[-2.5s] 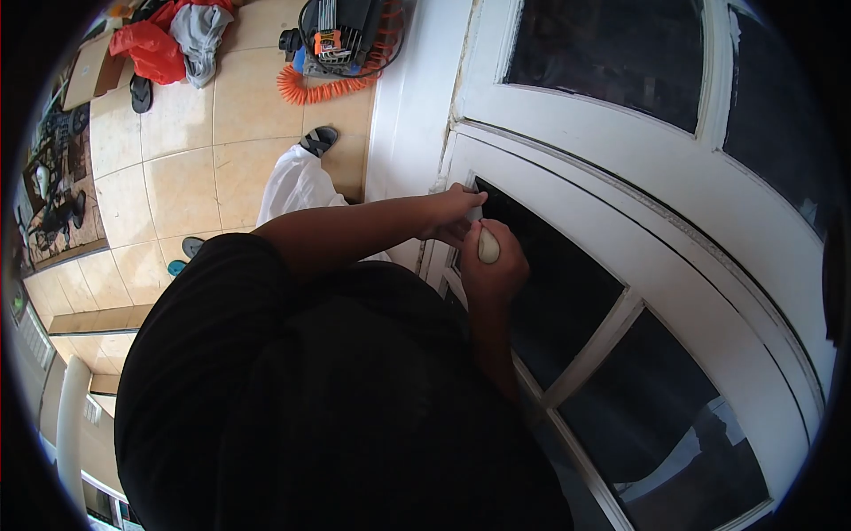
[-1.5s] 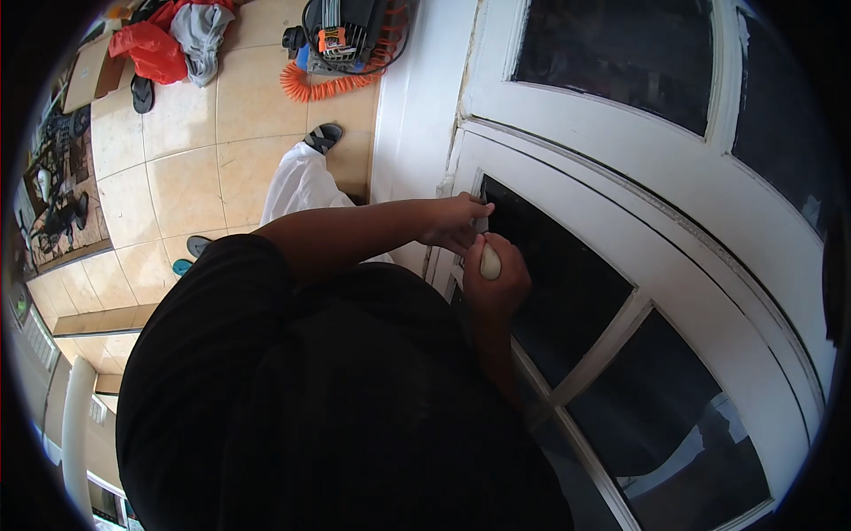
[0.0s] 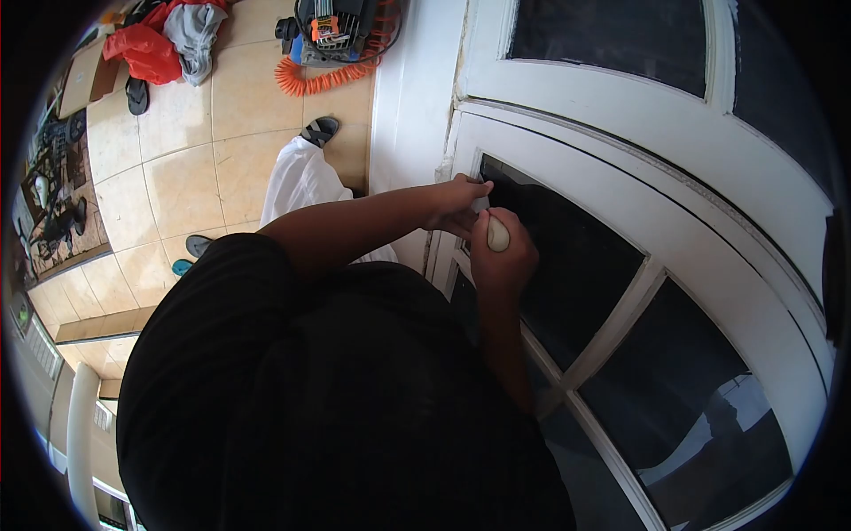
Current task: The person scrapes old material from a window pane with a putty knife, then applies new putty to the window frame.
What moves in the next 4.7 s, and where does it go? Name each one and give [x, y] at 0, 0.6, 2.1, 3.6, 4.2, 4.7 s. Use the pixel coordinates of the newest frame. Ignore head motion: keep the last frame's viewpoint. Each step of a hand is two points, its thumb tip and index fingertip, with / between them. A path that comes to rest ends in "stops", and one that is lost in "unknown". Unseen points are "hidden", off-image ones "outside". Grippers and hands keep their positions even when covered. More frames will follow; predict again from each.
putty knife with cream handle: [493, 226] [498, 221] [487, 261] [345, 367] [296, 356] [339, 381]
left hand: [497, 181]/[480, 188] [497, 177]/[480, 183] [486, 205]/[471, 212] [341, 189]/[329, 189] [317, 194]/[369, 154] [469, 211]/[484, 157]
right hand: [485, 217]/[493, 213] [488, 207]/[496, 204] [482, 255]/[491, 249] [356, 377]/[353, 362] [305, 370]/[307, 359] [345, 391]/[345, 382]

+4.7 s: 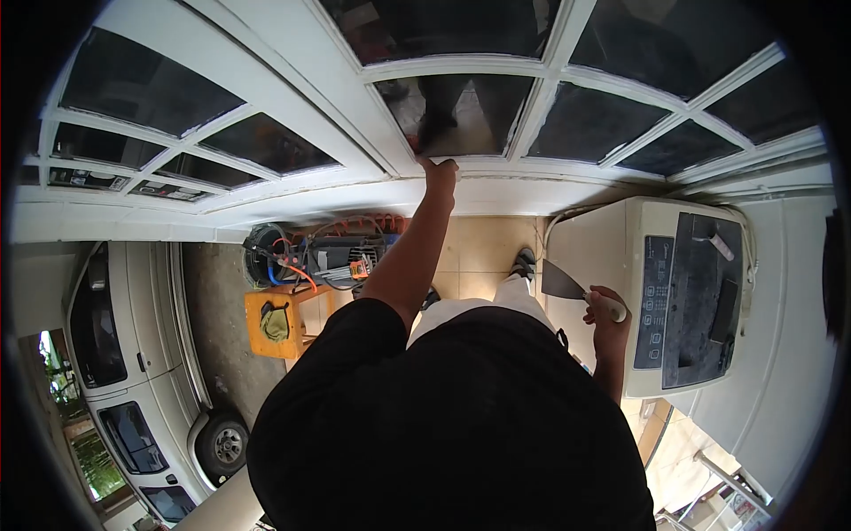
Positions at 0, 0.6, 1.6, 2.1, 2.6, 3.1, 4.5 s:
putty knife with cream handle: [585, 295] [596, 229] [492, 179] [482, 164] stops
left hand: [459, 166]/[423, 157] [452, 242]/[446, 246] [457, 229]/[447, 217] [512, 181]/[462, 160] [502, 168]/[462, 152] [505, 172]/[466, 154] [510, 172]/[471, 155]
right hand: [594, 293]/[592, 288] [604, 226]/[600, 224] [484, 183]/[484, 176] [475, 171]/[471, 165] [470, 172]/[466, 167] stops

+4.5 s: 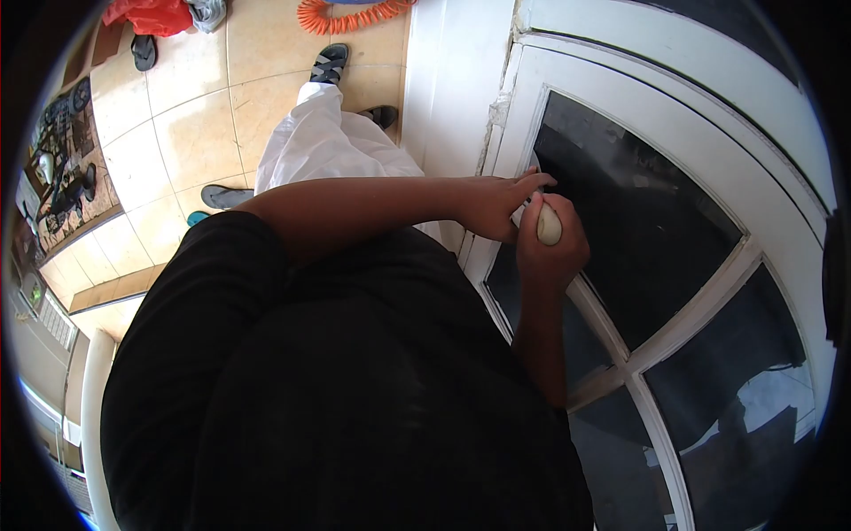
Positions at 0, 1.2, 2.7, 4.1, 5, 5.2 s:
putty knife with cream handle: [547, 214] [538, 215] [531, 227] [541, 243] [546, 234] [551, 233]
left hand: [522, 240]/[549, 183] [521, 239]/[543, 188] [518, 239]/[539, 196] [501, 215]/[528, 172] [514, 244]/[527, 186] [514, 242]/[534, 182]
right hand: [538, 199]/[545, 202] [529, 200]/[537, 203] [522, 211]/[531, 210] [533, 249]/[546, 244] [538, 227]/[551, 222] [540, 221]/[553, 217]

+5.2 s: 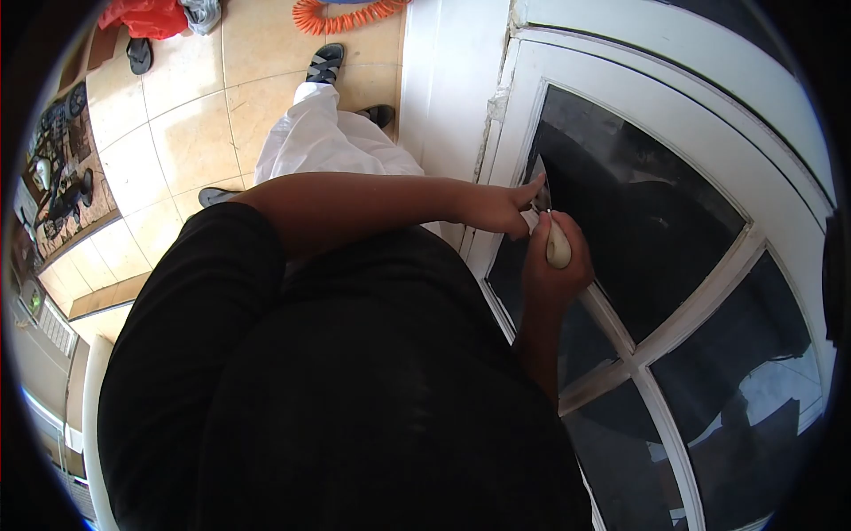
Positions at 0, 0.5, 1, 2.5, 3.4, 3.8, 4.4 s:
putty knife with cream handle: [553, 226] [564, 203] [558, 182] [528, 208] [433, 328] [451, 293] [555, 228]
left hand: [517, 236]/[535, 176] [524, 213]/[541, 155] [524, 195]/[537, 146] [557, 30]/[498, 22] [421, 259]/[419, 235] [480, 272]/[458, 242] [526, 198]/[539, 209]
right hand: [542, 214]/[556, 210] [550, 187]/[564, 184] [546, 171]/[560, 168] [543, 252]/[537, 245] [433, 335]/[432, 320] [451, 352]/[468, 326] [564, 269]/[559, 253]

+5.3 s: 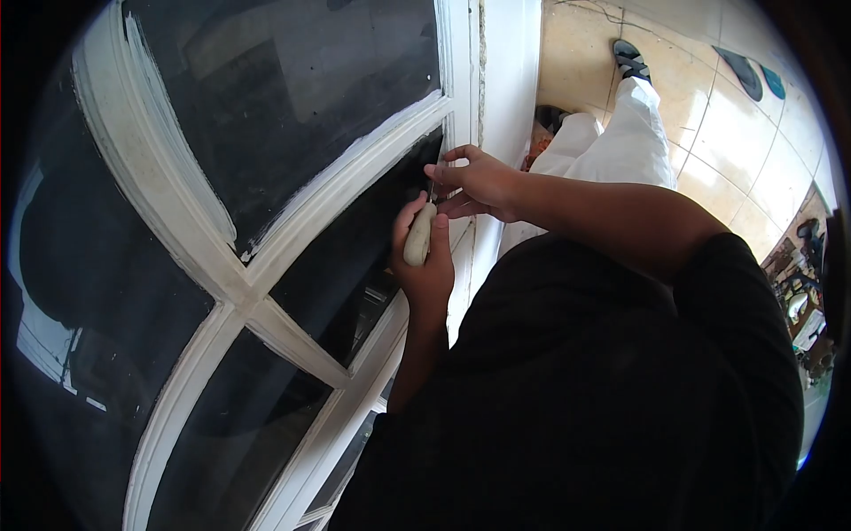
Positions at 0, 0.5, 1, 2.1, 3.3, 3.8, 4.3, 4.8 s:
putty knife with cream handle: [425, 218] [428, 222] [440, 223] [476, 230] [460, 215] [468, 208] [472, 203] [477, 201]
left hand: [442, 214]/[430, 199] [444, 216]/[431, 203] [456, 216]/[445, 201] [486, 223]/[477, 205] [474, 200]/[465, 189] [478, 195]/[467, 185] [482, 189]/[471, 178] [483, 192]/[473, 179]
right hand: [426, 170]/[444, 169] [426, 170]/[445, 165] [432, 170]/[445, 157] [452, 174]/[454, 162] [447, 156]/[446, 150] [449, 147]/[448, 143] [449, 144]/[446, 144] [451, 149]/[446, 149]

